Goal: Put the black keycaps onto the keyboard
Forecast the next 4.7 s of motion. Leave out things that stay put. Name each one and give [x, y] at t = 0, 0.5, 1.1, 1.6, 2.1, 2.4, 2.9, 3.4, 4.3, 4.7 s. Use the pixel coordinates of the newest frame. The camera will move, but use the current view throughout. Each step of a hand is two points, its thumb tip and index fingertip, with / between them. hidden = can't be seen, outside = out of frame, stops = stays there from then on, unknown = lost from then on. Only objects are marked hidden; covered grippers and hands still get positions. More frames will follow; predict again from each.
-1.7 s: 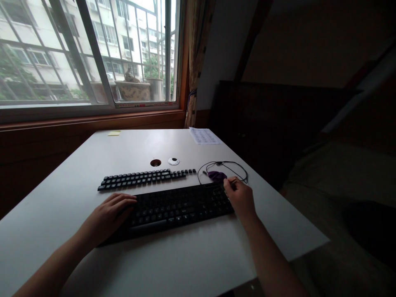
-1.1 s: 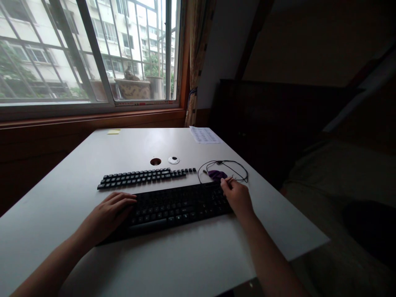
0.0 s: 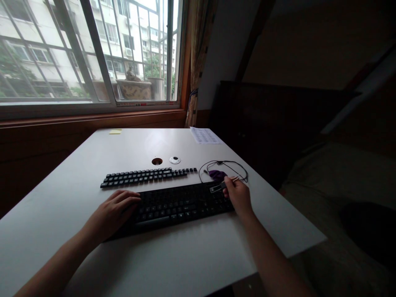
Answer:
metal keycap puller: [221, 186] [176, 195] [163, 204] [163, 204] [163, 204] [164, 203] [164, 201] [163, 200] [162, 205] [165, 205]
left hand: [136, 206]/[141, 202] [144, 215]/[152, 204] [148, 223]/[157, 217] [149, 222]/[154, 217] [148, 222]/[154, 217] [150, 221]/[156, 216] [151, 216]/[155, 210] [152, 216]/[154, 207] [150, 211]/[151, 208] [150, 211]/[147, 209]
right hand: [225, 177]/[224, 185] [181, 180]/[181, 189] [166, 191]/[165, 201] [165, 193]/[165, 203] [166, 193]/[168, 203] [165, 194]/[166, 204] [167, 192]/[168, 202] [167, 191]/[168, 200] [165, 196]/[164, 203] [161, 203]/[161, 209]

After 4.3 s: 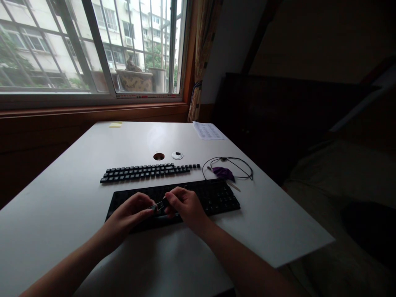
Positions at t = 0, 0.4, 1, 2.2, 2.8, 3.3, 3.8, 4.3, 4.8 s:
metal keycap puller: [165, 203] [168, 203] [165, 204] [190, 189] [171, 217] [173, 219] [176, 222] [176, 223] [174, 225]
left hand: [152, 209]/[153, 205] [152, 209]/[149, 207] [154, 215]/[154, 204] [147, 207]/[144, 194] [149, 212]/[148, 194] [151, 216]/[153, 196] [151, 214]/[151, 194] [150, 214]/[151, 197] [149, 216]/[151, 199]
right hand: [168, 193]/[167, 201] [164, 201]/[163, 207] [167, 196]/[167, 203] [184, 188]/[177, 196] [159, 211]/[156, 205] [157, 217]/[155, 210] [159, 216]/[155, 209] [156, 218]/[154, 209] [155, 219]/[152, 211]

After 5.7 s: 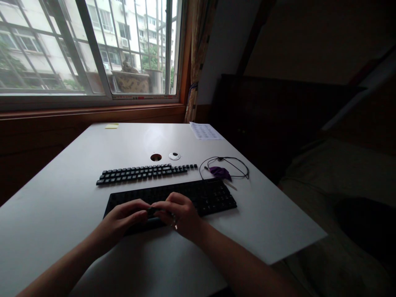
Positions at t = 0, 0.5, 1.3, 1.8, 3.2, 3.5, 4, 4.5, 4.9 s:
metal keycap puller: [175, 223] [175, 224] [175, 226] [183, 211] [200, 177] stops
black keycap: [151, 211] [149, 213] [149, 216] [163, 200] [191, 174] stops
left hand: [149, 211]/[151, 213] [148, 212]/[149, 219] [147, 215]/[149, 222] [148, 211]/[154, 210] [149, 215]/[153, 216] stops
right hand: [156, 216]/[152, 207] [156, 217]/[152, 210] [155, 219]/[151, 211] [168, 204]/[165, 198] [196, 175]/[191, 172] [195, 174]/[190, 171] stops

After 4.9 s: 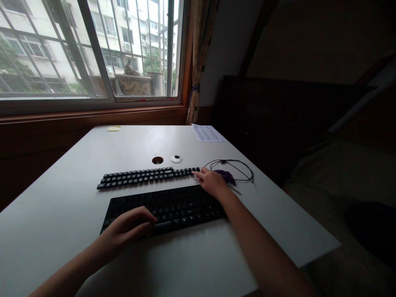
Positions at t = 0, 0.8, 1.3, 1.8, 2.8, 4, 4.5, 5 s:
metal keycap puller: [199, 181] [201, 179] [226, 167] [227, 178] [227, 184] [229, 184] [220, 181] [172, 203]
left hand: [150, 224]/[155, 224] [150, 224]/[154, 225] [149, 222]/[154, 223] [147, 220]/[152, 222] [147, 219]/[151, 222] [149, 220]/[152, 223] [149, 220]/[152, 222] [151, 222]/[159, 210]
right hand: [198, 178]/[193, 172] [200, 176]/[195, 171] [223, 157]/[216, 167] [223, 168]/[227, 177] [222, 172]/[226, 181] [223, 171]/[227, 181] [219, 164]/[219, 174] [180, 188]/[177, 196]

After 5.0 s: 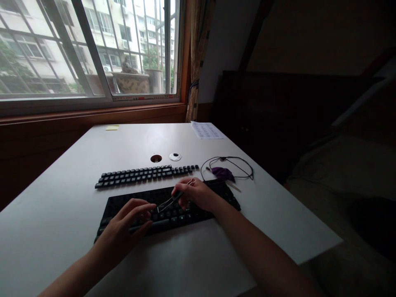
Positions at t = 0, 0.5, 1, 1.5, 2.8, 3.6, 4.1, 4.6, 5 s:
metal keycap puller: [170, 201] [169, 208] [168, 209] [164, 207] [175, 214] hidden hidden hidden hidden
black keycap: hidden hidden [160, 215] [153, 215] [154, 210] [178, 184] [198, 176] stops
left hand: [148, 221]/[156, 208] [152, 223]/[161, 216] [150, 227]/[157, 226] [147, 225]/[151, 219] [149, 216]/[147, 210] [149, 215]/[149, 208] [149, 221]/[155, 217] [153, 227]/[161, 212] [153, 227]/[161, 212]
right hand: [177, 185]/[174, 194] [169, 196]/[166, 205] [168, 199]/[163, 208] [169, 195]/[164, 202] [158, 213]/[158, 209] [182, 187]/[180, 184] [200, 177]/[199, 175] [201, 174]/[199, 172] [202, 176]/[198, 175]

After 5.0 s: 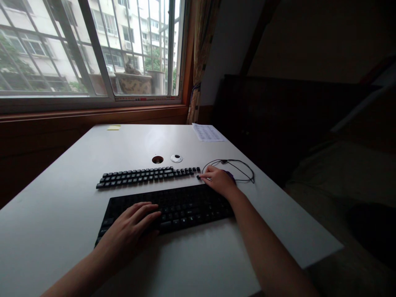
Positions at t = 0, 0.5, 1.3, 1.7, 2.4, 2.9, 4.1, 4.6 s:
right hand: [203, 178]/[199, 178] [201, 176]/[198, 174] [200, 176]/[197, 172] [203, 173]/[199, 169] [201, 169]/[193, 165] [201, 171]/[194, 166] stops

